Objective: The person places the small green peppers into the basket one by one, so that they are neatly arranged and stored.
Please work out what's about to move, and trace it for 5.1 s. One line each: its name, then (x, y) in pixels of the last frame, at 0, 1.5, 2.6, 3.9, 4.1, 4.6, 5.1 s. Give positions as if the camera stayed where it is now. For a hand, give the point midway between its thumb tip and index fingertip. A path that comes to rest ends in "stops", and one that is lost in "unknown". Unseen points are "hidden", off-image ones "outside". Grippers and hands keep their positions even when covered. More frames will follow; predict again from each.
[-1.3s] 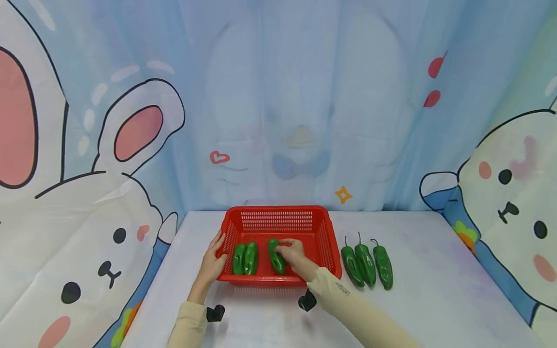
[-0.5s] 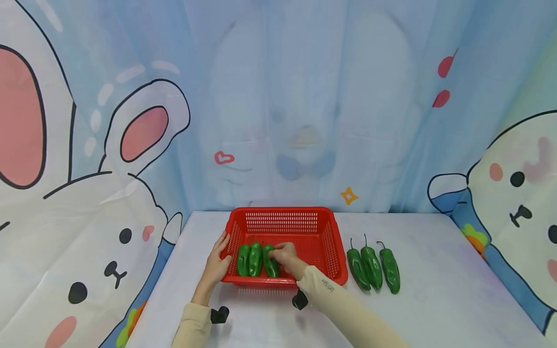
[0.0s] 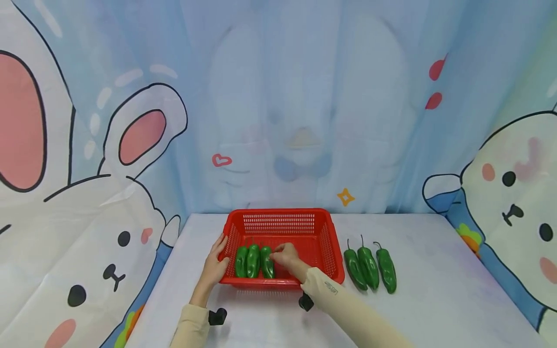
small green pepper: (386, 271) (386, 271) (386, 271) (385, 270) (384, 270) (385, 266) (386, 252)
right hand: (288, 250) (329, 231) (393, 233) (403, 254) (401, 255) (402, 252) (405, 238)

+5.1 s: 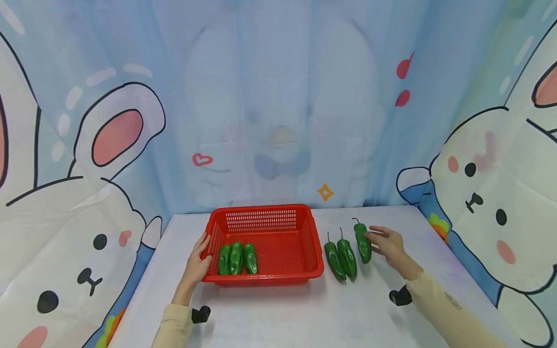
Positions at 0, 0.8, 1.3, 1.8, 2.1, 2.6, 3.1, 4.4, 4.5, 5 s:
small green pepper: (363, 243) (356, 228) (330, 224) (292, 228) (278, 232) (264, 249) (257, 255) (261, 256) stops
right hand: (381, 229) (374, 214) (347, 211) (310, 213) (296, 217) (282, 233) (275, 239) (277, 246) (277, 245) (282, 231)

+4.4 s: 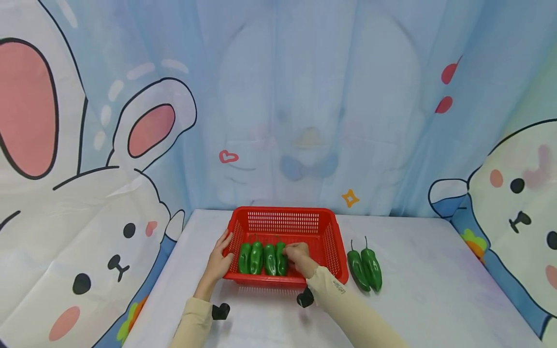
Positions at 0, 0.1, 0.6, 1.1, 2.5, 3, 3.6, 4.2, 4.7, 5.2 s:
small green pepper: (372, 269) (372, 269) (372, 269) (372, 269) (372, 269) (372, 269) (372, 271) (372, 270) (375, 261) (370, 243)
right hand: (298, 249) (298, 249) (304, 234) (314, 224) (377, 220) (394, 233) (387, 248) (386, 253) (391, 246) (386, 227)

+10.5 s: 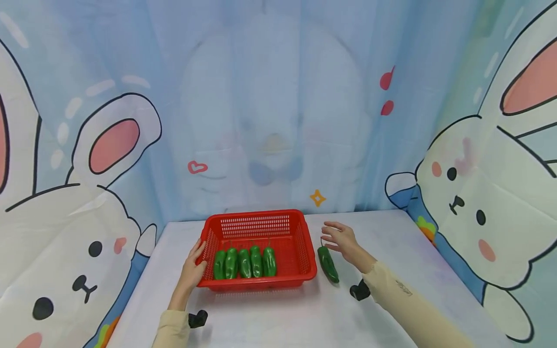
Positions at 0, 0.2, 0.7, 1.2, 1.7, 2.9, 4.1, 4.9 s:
small green pepper: (327, 264) (327, 264) (327, 264) (327, 263) (327, 262) (311, 227) (276, 238) (278, 253)
right hand: (338, 224) (342, 230) (343, 241) (343, 247) (341, 249) (330, 216) (296, 225) (297, 241)

